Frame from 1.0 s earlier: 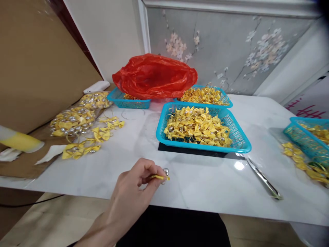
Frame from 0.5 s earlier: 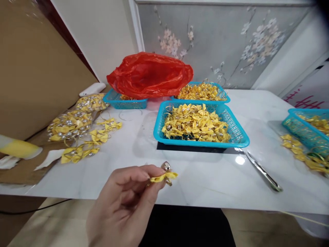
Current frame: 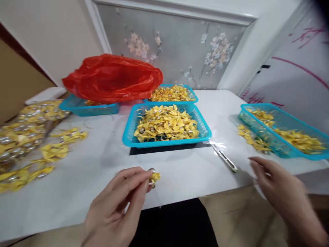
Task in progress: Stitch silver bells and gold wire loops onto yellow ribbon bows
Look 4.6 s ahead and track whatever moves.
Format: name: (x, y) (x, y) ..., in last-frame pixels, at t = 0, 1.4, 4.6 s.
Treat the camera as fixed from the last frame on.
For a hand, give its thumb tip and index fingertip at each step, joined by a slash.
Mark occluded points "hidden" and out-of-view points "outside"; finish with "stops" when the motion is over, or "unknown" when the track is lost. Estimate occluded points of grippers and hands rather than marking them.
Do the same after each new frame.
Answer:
yellow ribbon bow with silver bell and gold loop: (154, 178) (152, 193) (97, 200)
silver thread snips: (224, 158) (170, 185) (214, 165)
left hand: (147, 184)/(154, 177) (150, 194)/(158, 190) (105, 193)/(106, 192)
right hand: (245, 157)/(244, 159) (176, 186)/(173, 177) unknown

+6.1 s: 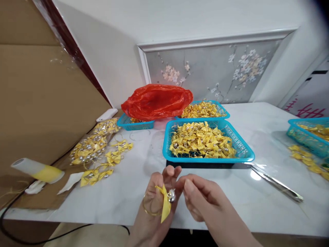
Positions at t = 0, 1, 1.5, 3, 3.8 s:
yellow ribbon bow with silver bell and gold loop: (166, 200) (181, 195) (187, 194) (167, 192) (177, 199)
left hand: (160, 186)/(160, 190) (175, 186)/(180, 199) (181, 186)/(181, 204) (164, 185)/(166, 196) (176, 203)/(159, 182)
right hand: (184, 182)/(178, 200) (189, 199)/(185, 197) (187, 183)/(191, 196) (178, 194)/(174, 198) (182, 200)/(193, 219)

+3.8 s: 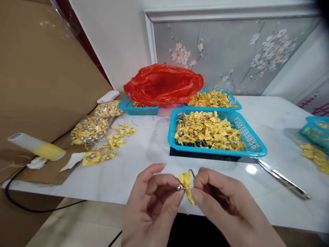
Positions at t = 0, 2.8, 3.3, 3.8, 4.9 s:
yellow ribbon bow with silver bell and gold loop: (186, 187) (135, 131) stops
left hand: (183, 190)/(165, 167) (135, 132)/(135, 126) unknown

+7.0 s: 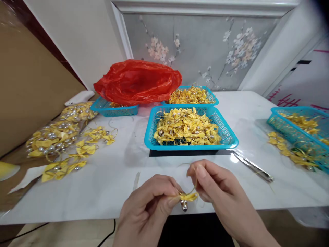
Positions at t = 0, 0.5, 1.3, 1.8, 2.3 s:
yellow ribbon bow with silver bell and gold loop: (187, 198) (183, 196) (181, 190) (166, 184) (164, 181)
sewing needle with thin yellow thread: hidden hidden (249, 183) (249, 183) (193, 177)
left hand: (175, 192)/(180, 205) (174, 189)/(177, 199) (181, 191)/(180, 187) (170, 187)/(166, 181) (166, 187)/(164, 181)
right hand: (196, 165)/(189, 178) (192, 196)/(191, 198) (192, 175)/(189, 185) (196, 168)/(185, 169) (201, 168)/(192, 166)

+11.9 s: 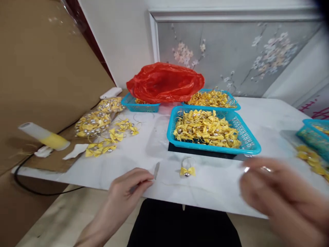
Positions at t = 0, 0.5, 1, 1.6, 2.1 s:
sewing needle with thin yellow thread: (167, 183) (172, 184) (173, 189) (177, 196) (181, 205)
left hand: (149, 180)/(153, 181) (162, 178)/(163, 188) (167, 184)/(173, 193) (172, 188)/(172, 193) (195, 216)/(191, 229)
right hand: (219, 185)/(210, 180) (185, 185)/(175, 174) (181, 186)/(173, 196) (190, 194)/(183, 204) (194, 200)/(183, 212)

